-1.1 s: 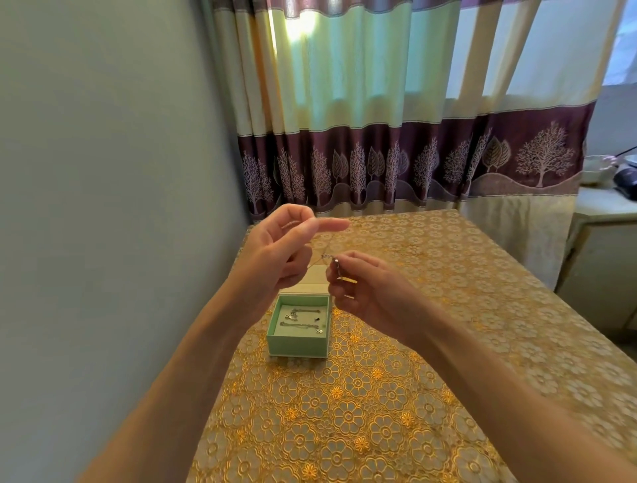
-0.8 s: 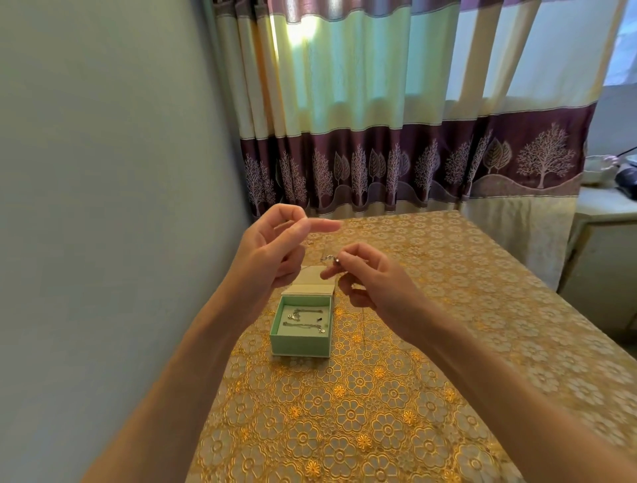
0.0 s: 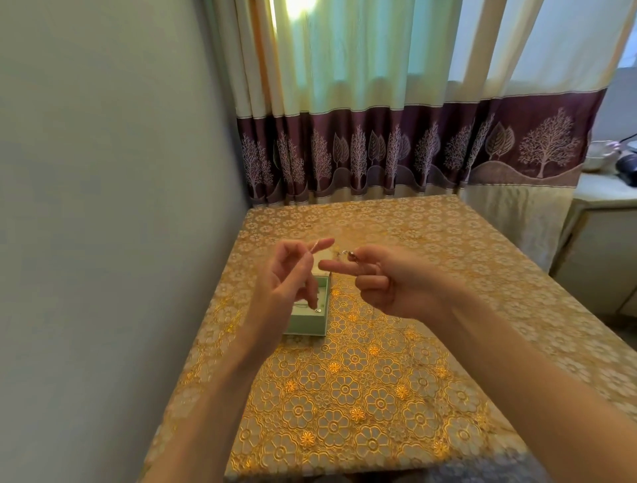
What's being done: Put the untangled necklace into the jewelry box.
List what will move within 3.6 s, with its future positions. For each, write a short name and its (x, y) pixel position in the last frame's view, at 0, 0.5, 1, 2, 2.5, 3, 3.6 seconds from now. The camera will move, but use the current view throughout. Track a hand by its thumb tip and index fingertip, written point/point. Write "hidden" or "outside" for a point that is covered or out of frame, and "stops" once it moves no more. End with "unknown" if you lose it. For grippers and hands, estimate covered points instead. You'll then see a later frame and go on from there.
thin chain necklace with pendant: (340, 255) (342, 294) (352, 310) (343, 270) (342, 239) (333, 260) (307, 265)
left hand: (315, 254)/(314, 263) (321, 314)/(326, 316) (309, 320)/(313, 324) (304, 342)/(307, 338) (329, 279)/(336, 278) (338, 232)/(343, 228) (299, 234)/(306, 234)
right hand: (350, 255)/(352, 259) (352, 290)/(345, 293) (371, 296)/(370, 307) (356, 239)/(353, 246) (351, 202)/(345, 208) (336, 283)/(328, 281) (313, 281)/(295, 289)

